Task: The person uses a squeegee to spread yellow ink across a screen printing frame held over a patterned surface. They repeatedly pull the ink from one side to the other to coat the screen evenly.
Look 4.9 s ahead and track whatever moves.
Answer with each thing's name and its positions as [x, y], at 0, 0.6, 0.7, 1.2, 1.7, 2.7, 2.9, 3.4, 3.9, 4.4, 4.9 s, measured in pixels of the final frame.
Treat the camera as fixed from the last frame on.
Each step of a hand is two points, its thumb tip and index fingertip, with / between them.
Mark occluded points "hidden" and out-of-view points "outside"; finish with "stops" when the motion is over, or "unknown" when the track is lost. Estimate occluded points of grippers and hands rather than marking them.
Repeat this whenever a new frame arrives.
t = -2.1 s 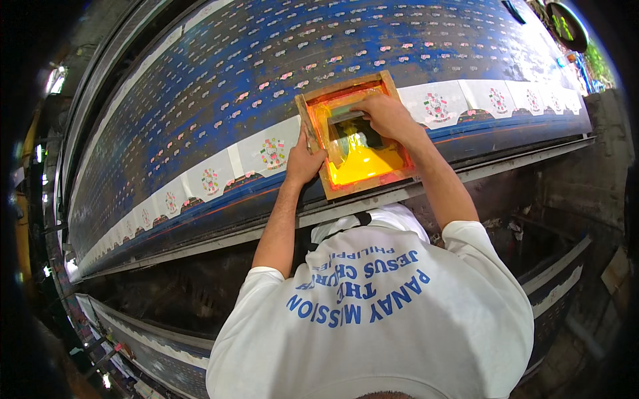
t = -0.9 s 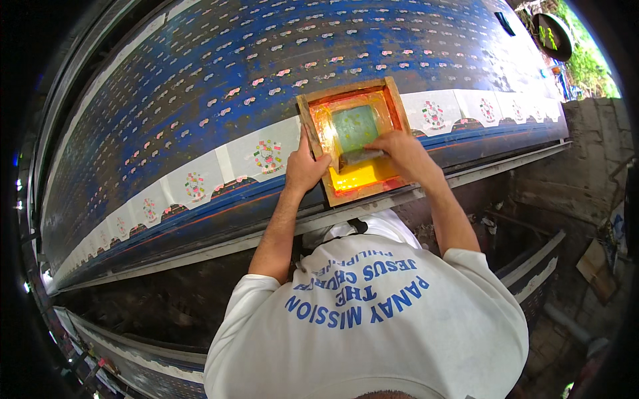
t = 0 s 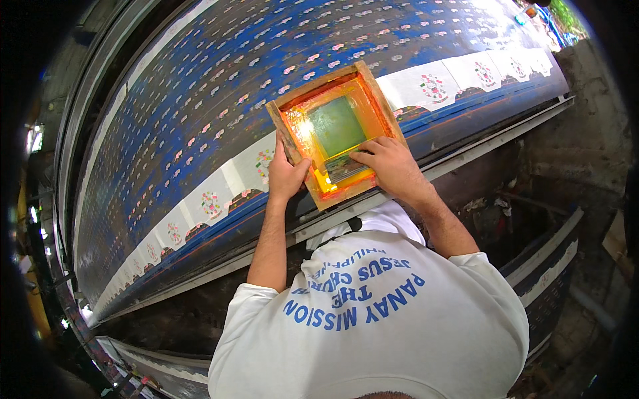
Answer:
wooden screen printing frame: [337, 135] [352, 130] [353, 130] [348, 131] [352, 132] [356, 132] [355, 132] [403, 102] [431, 98] [421, 101] [420, 102]
ink-stained squeegee: [346, 165] [361, 160] [361, 162] [348, 126] [355, 151] [375, 156] [376, 159] [425, 132] [451, 124] [445, 121] [423, 99]
left hand: [306, 157]/[280, 128] [317, 155]/[296, 127] [318, 154]/[296, 125] [322, 154]/[295, 128] [312, 142]/[298, 129] [321, 143]/[304, 133] [328, 146]/[299, 130] [371, 126]/[339, 97] [402, 119]/[373, 92] stops
right hand: [374, 175]/[353, 154] [380, 166]/[366, 154] [379, 166]/[366, 155] [367, 123]/[354, 119] [373, 139]/[357, 140] [398, 155]/[380, 145] [400, 161]/[381, 149] [445, 136]/[431, 123] [467, 133]/[456, 117] [461, 119]/[449, 114] [443, 97]/[427, 93]

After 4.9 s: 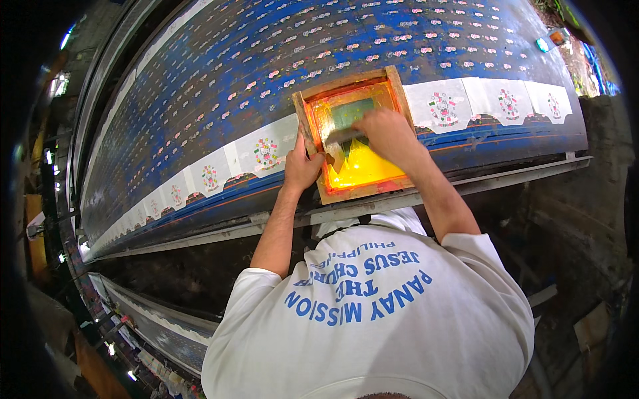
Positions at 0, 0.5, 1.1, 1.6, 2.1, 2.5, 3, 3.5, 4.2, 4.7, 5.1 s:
wooden screen printing frame: [354, 134] [363, 134] [361, 135] [401, 121] [438, 119] [437, 118] [438, 119] [440, 121] [440, 122] [441, 118] [477, 111]
ink-stained squeegee: [347, 135] [354, 119] [368, 167] [409, 154] [445, 152] [445, 152] [442, 120] [441, 136] [440, 98] [451, 151] [487, 144]
left hand: [321, 154]/[299, 121] [327, 152]/[302, 119] [330, 151]/[306, 120] [365, 140]/[338, 106] [404, 135]/[378, 101] [402, 135]/[377, 99] [408, 135]/[377, 99] [406, 126]/[382, 101] [408, 126]/[384, 106] [407, 131]/[378, 102] [446, 124]/[418, 90]
right hand: [374, 134]/[358, 126] [372, 119]/[359, 113] [388, 174]/[374, 157] [435, 165]/[418, 144] [464, 165]/[454, 143] [463, 164]/[453, 143] [463, 124]/[449, 114] [465, 131]/[445, 124] [462, 103]/[444, 93] [468, 163]/[458, 141] [502, 158]/[495, 135]

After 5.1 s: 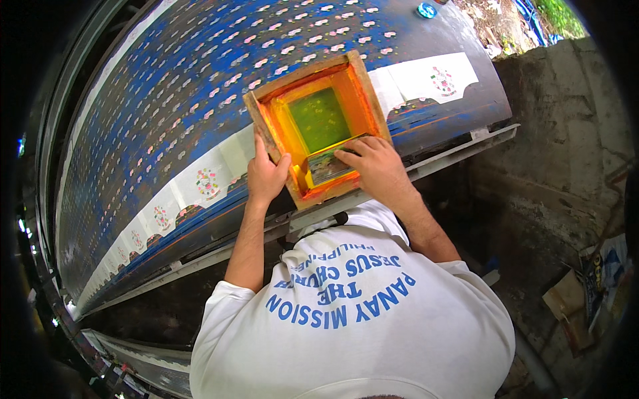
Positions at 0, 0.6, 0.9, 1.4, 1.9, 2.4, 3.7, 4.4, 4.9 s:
wooden screen printing frame: [318, 129] [360, 114] [358, 117] [355, 115] [360, 117] [361, 118] [438, 92] stops
ink-stained squeegee: [332, 164] [371, 147] [369, 149] [340, 85] [371, 139] [366, 125] [451, 120] [439, 91] [431, 67]
left hand: [287, 155]/[256, 129] [324, 138]/[297, 108] [322, 139]/[295, 109] [323, 136]/[292, 107] [329, 136]/[299, 108] [333, 136]/[299, 107] [410, 107]/[384, 79] [413, 107]/[385, 78] [415, 105]/[382, 74]
right hand: [358, 172]/[340, 151] [390, 154]/[377, 137] [390, 158]/[375, 141] [366, 85]/[346, 80] [392, 133]/[374, 128] [389, 120]/[370, 114] [464, 125]/[454, 112] [458, 92]/[442, 84] [449, 71]/[435, 63]

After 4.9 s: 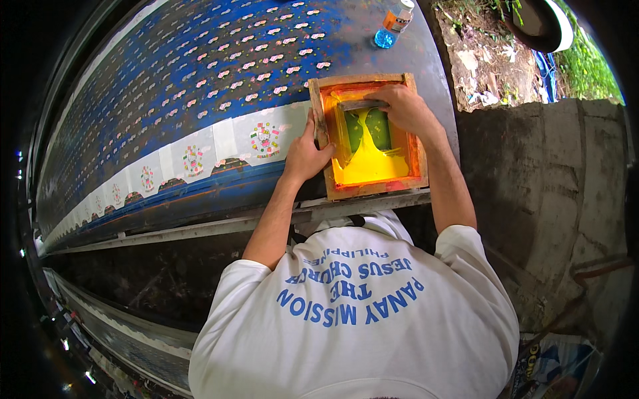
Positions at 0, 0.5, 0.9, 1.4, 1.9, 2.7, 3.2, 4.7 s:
wooden screen printing frame: [368, 136] [369, 134] [370, 133] [459, 131] [494, 129] [466, 34] outside outside
ink-stained squeegee: [363, 105] [378, 168] [388, 166] [468, 165] [501, 155] [485, 57] [462, 1] outside
left hand: [333, 145]/[309, 107] [335, 146]/[311, 111] [335, 145]/[310, 109] [426, 139]/[402, 102] [465, 129]/[447, 102] [447, 43]/[423, 20] outside outside
right hand: [385, 112]/[370, 101] [404, 174]/[385, 158] [402, 172]/[404, 154] [482, 173]/[484, 163] [508, 164]/[511, 154] [498, 63]/[494, 50] [475, 8]/outside outside

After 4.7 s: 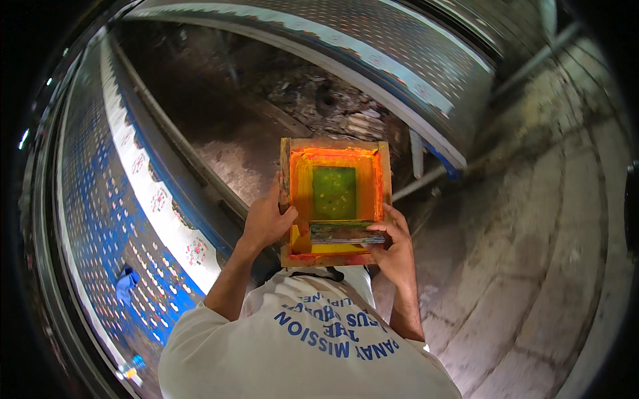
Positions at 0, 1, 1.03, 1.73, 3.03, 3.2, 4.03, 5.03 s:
wooden screen printing frame: [334, 202] [255, 255] [257, 263] [204, 254] [208, 249] [209, 250] [205, 247] [203, 252]
ink-stained squeegee: [346, 232] [279, 236] [279, 242] [210, 231] [193, 269] [196, 276] [187, 265] [215, 232]
left hand: [292, 209]/[274, 171] [283, 290]/[262, 315] [287, 299]/[267, 324] [232, 275]/[223, 303] [229, 267]/[225, 297] [227, 272]/[226, 297] [224, 272]/[227, 290] [234, 272]/[226, 303]
right hand: [365, 243]/[369, 228] [280, 215]/[268, 216] [280, 223]/[268, 225] [211, 217]/[199, 223] [184, 254]/[186, 268] [184, 259]/[189, 273] [180, 251]/[181, 263] [212, 218]/[208, 233]

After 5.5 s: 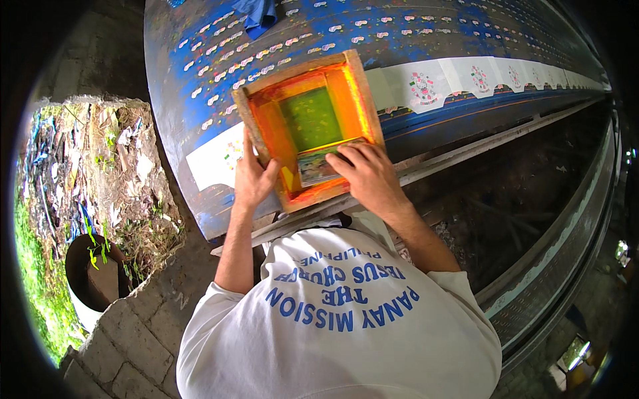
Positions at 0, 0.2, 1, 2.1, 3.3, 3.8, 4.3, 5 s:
wooden screen printing frame: [310, 130] [335, 124] [334, 123] [344, 119] [419, 97] [415, 99] [405, 100] [414, 100]
ink-stained squeegee: [326, 165] [351, 155] [336, 122] [339, 106] [433, 126] [431, 128] [423, 110] [431, 119]
left hand: [275, 160]/[243, 127] [299, 152]/[267, 119] [298, 148]/[271, 115] [311, 144]/[279, 114] [387, 119]/[355, 84] [381, 121]/[353, 89] [382, 119]/[354, 86] [389, 118]/[357, 86]
right hand: [348, 171]/[331, 157] [373, 163]/[356, 147] [361, 114]/[342, 110] [372, 104]/[345, 99] [449, 131]/[437, 118] [443, 132]/[433, 120] [439, 107]/[425, 100] [452, 112]/[433, 110]

